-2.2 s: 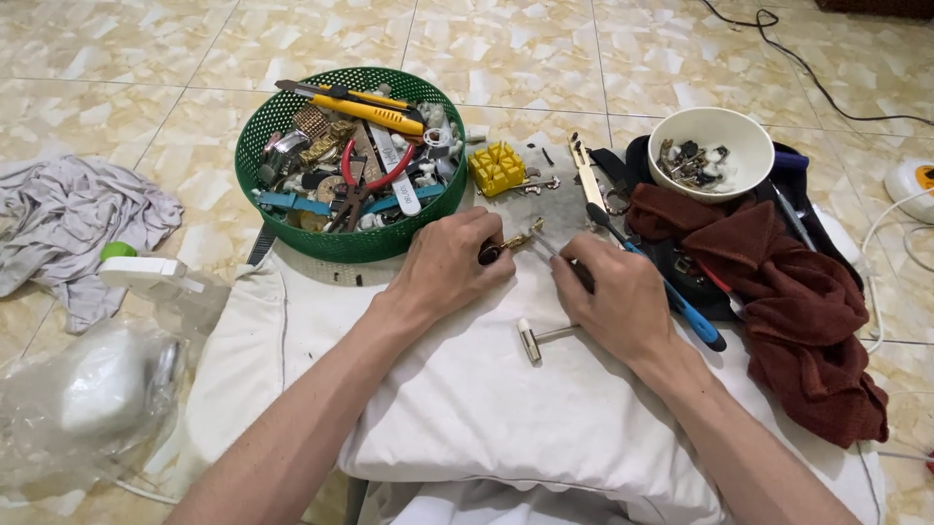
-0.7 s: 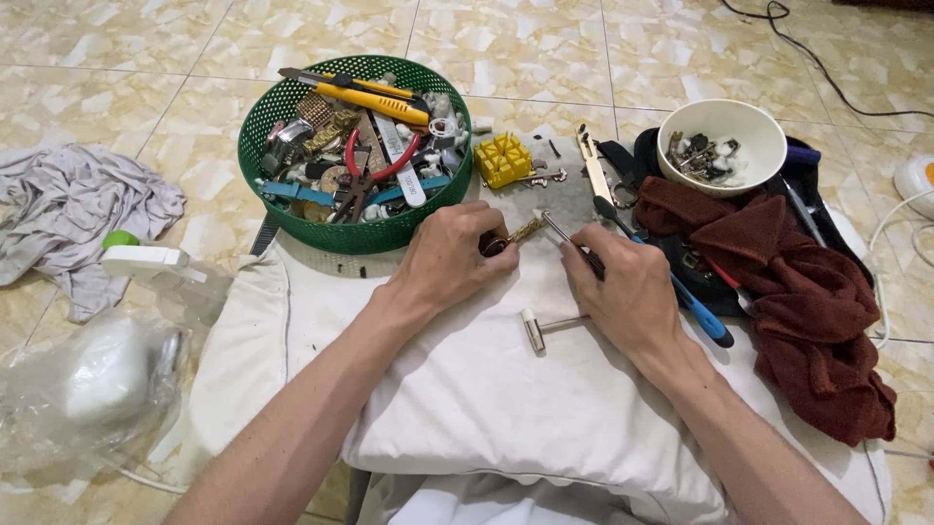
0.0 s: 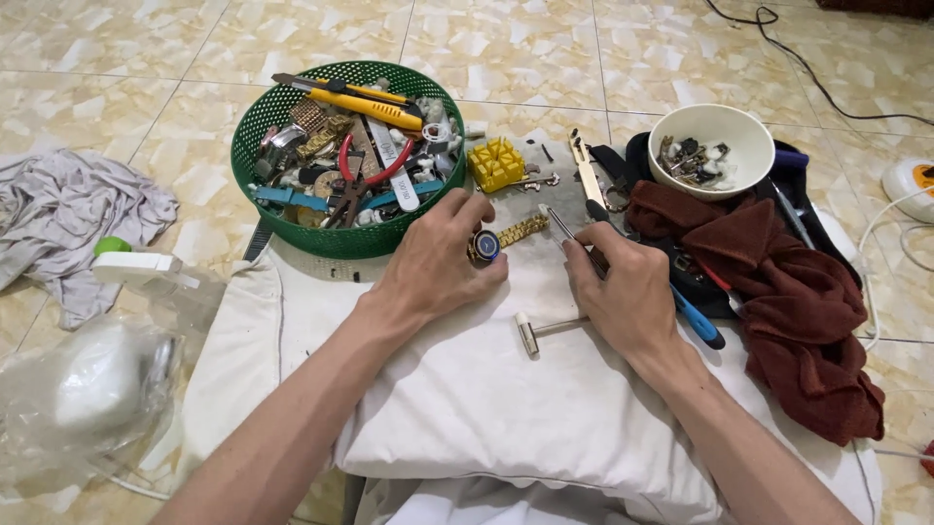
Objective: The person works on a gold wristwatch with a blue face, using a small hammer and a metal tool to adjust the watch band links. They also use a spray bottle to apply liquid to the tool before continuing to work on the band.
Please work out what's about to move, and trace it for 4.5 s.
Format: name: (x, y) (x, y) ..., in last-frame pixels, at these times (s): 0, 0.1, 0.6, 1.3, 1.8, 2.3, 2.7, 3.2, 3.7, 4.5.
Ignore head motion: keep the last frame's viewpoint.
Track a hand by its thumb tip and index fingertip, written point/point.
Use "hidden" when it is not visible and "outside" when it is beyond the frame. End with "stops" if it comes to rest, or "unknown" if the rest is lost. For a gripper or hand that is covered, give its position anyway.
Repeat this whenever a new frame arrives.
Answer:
metal tweezers with dark grip: (574, 239) (572, 240) (570, 242) (570, 250) (560, 259) (561, 255) (559, 253) (556, 260) (561, 254) (563, 250)
left hand: (503, 254)/(491, 226) (501, 254)/(490, 231) (503, 234)/(491, 231) (500, 237)/(492, 229) (503, 246)/(495, 240) (503, 245)/(493, 241) (506, 247)/(494, 244) (509, 249)/(496, 248) stops
right hand: (574, 243)/(574, 246) (572, 244)/(572, 247) (571, 246)/(572, 248) (567, 249)/(568, 254) (550, 259)/(554, 262) (554, 258)/(560, 264) (554, 256)/(559, 266) (546, 261)/(553, 266) (554, 254)/(563, 266) (560, 251)/(569, 260)

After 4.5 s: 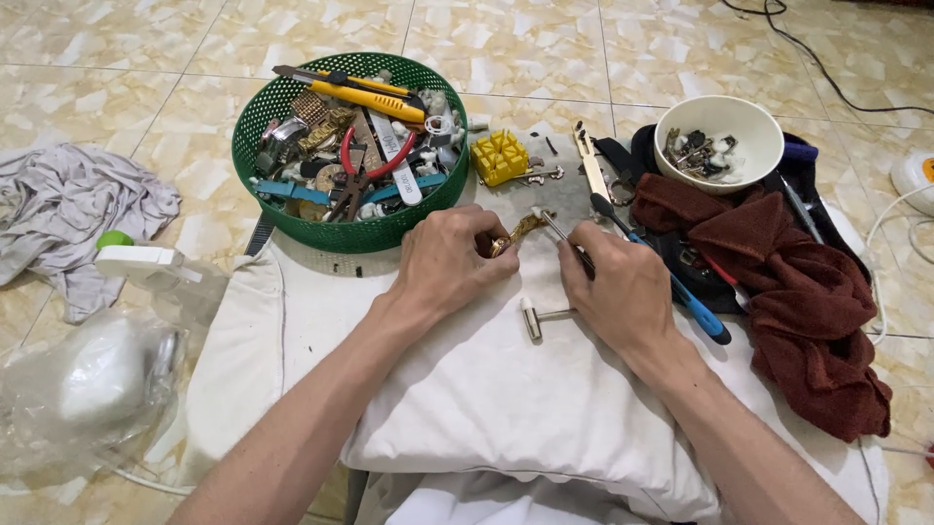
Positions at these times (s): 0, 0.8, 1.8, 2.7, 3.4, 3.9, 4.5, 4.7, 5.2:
metal tweezers with dark grip: (568, 244) (573, 237) (569, 248) (564, 248) (561, 258) (577, 242) (556, 260) (573, 241) (557, 257)
left hand: (514, 250)/(505, 245) (524, 253)/(505, 249) (506, 256)/(493, 228) (512, 236)/(491, 230) stops
right hand: (565, 245)/(573, 254) (573, 242)/(579, 252) (560, 251)/(571, 257) (557, 246)/(561, 250) (557, 260)/(563, 266) (575, 242)/(578, 251) (553, 259)/(558, 266) (574, 242)/(575, 252) (552, 257)/(557, 261)

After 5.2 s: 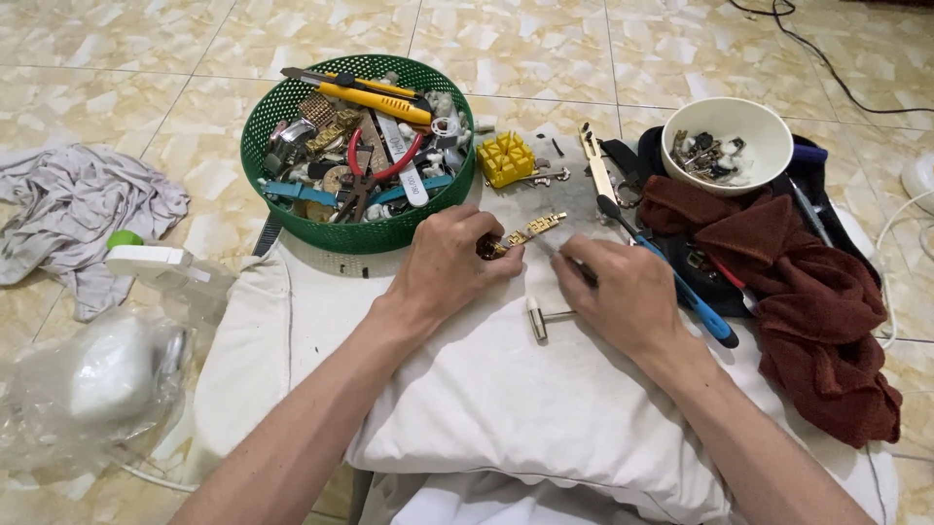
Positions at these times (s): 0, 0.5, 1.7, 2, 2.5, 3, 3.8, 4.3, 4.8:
metal tweezers with dark grip: (563, 258) (585, 243) (580, 244) (579, 244) (559, 259) (576, 252) (575, 245) (578, 240) (572, 248)
left hand: (526, 249)/(498, 238) (527, 247)/(499, 238) (527, 246)/(497, 237) (525, 245)/(497, 236) (520, 250)/(501, 228) (520, 248)/(501, 232) (518, 232)/(501, 238) (511, 217)/(502, 228) (505, 213)/(499, 228)
right hand: (558, 258)/(563, 263) (583, 240)/(585, 253) (577, 244)/(582, 250) (578, 245)/(581, 253) (555, 259)/(562, 263) (565, 258)/(572, 263) (575, 246)/(577, 254) (576, 243)/(583, 249) (558, 250)/(566, 256)

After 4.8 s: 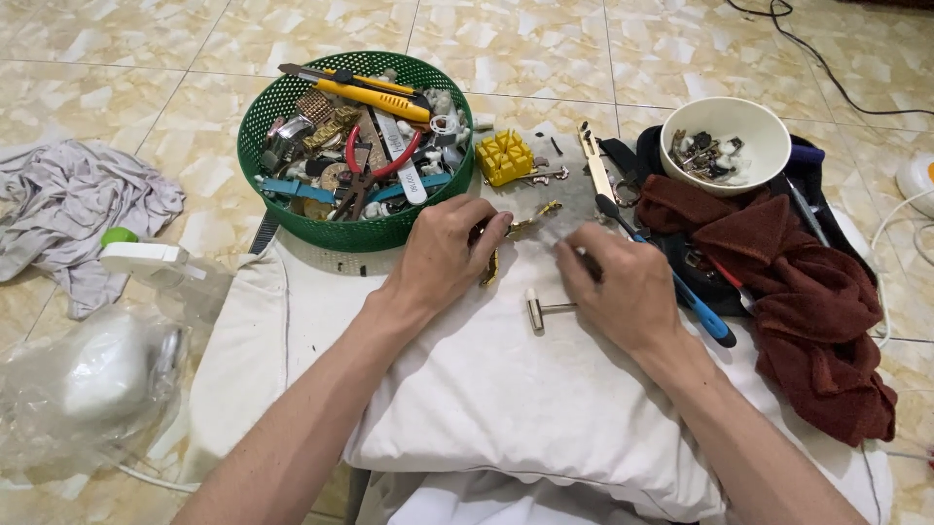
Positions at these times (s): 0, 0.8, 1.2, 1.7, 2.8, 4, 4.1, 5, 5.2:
left hand: (504, 212)/(497, 227) (508, 219)/(504, 226) (503, 213)/(511, 211) (510, 225)/(512, 214) (493, 221)/(508, 215) (512, 242)/(504, 210) (509, 221)/(500, 208) (509, 241)/(496, 227) (518, 243)/(505, 226)

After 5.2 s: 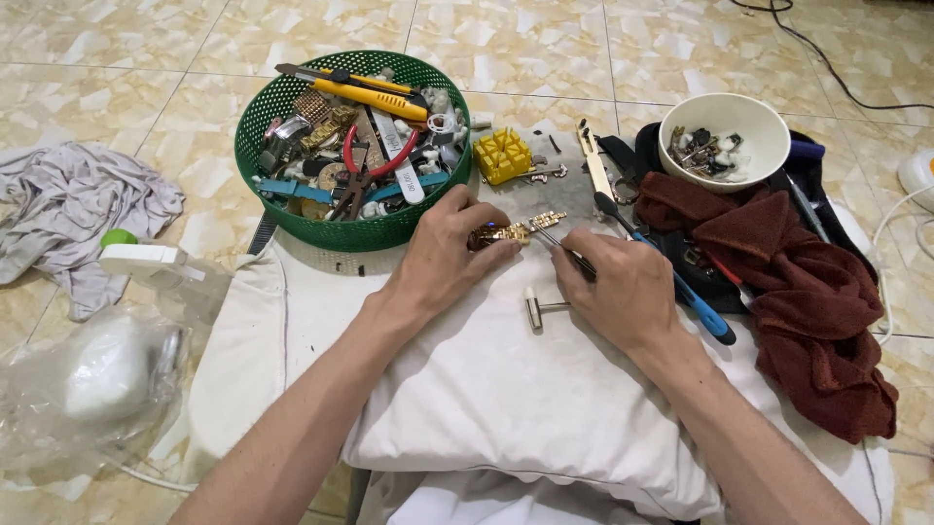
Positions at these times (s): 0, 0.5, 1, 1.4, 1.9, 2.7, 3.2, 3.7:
left hand: (517, 241)/(504, 225) (522, 248)/(485, 231) (520, 250)/(483, 239) (525, 249)/(482, 242) (527, 246)/(484, 239) (532, 252)/(506, 221) (526, 249)/(525, 227) (528, 253)/(516, 228)

